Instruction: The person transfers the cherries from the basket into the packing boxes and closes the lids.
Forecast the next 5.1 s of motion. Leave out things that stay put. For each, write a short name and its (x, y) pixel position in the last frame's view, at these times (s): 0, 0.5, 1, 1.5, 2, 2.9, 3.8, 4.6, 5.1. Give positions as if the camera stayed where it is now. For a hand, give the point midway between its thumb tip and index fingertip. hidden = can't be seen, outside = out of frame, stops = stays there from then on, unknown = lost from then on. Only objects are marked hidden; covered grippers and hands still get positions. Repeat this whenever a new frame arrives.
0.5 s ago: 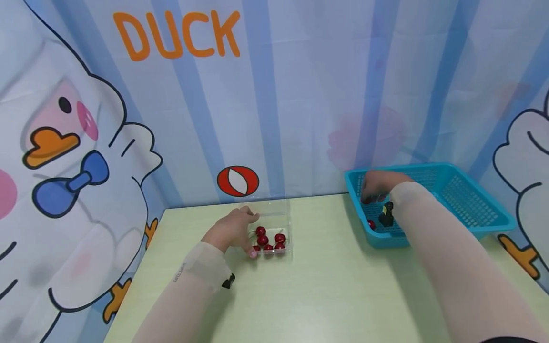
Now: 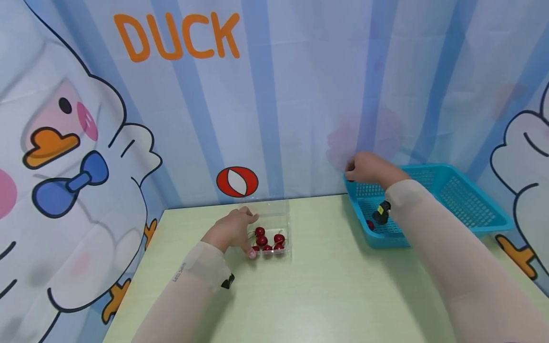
red cherry: hidden (295, 204) (269, 233) (253, 241) stops
red cherry: (370, 225) (370, 225) (370, 225) (370, 225) (370, 225) (370, 225) (370, 222) (356, 194) (298, 208)
right hand: (343, 178) (291, 204) (266, 233) (257, 237) (286, 215) (357, 215) (363, 224) (344, 195) (295, 209)

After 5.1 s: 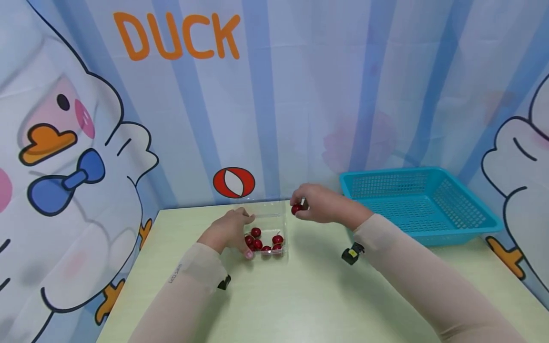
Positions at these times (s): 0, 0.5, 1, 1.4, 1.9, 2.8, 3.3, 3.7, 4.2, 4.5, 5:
red cherry: (296, 209) (268, 234) (269, 239) (274, 233) stops
left hand: (256, 231) (256, 231) (256, 230) (256, 215) (235, 208) (236, 216) (231, 197) (235, 210) (233, 224) stops
right hand: (292, 210) (267, 233) (266, 234) (278, 206) (285, 204) (282, 210) (283, 210) (286, 206) (283, 213) stops

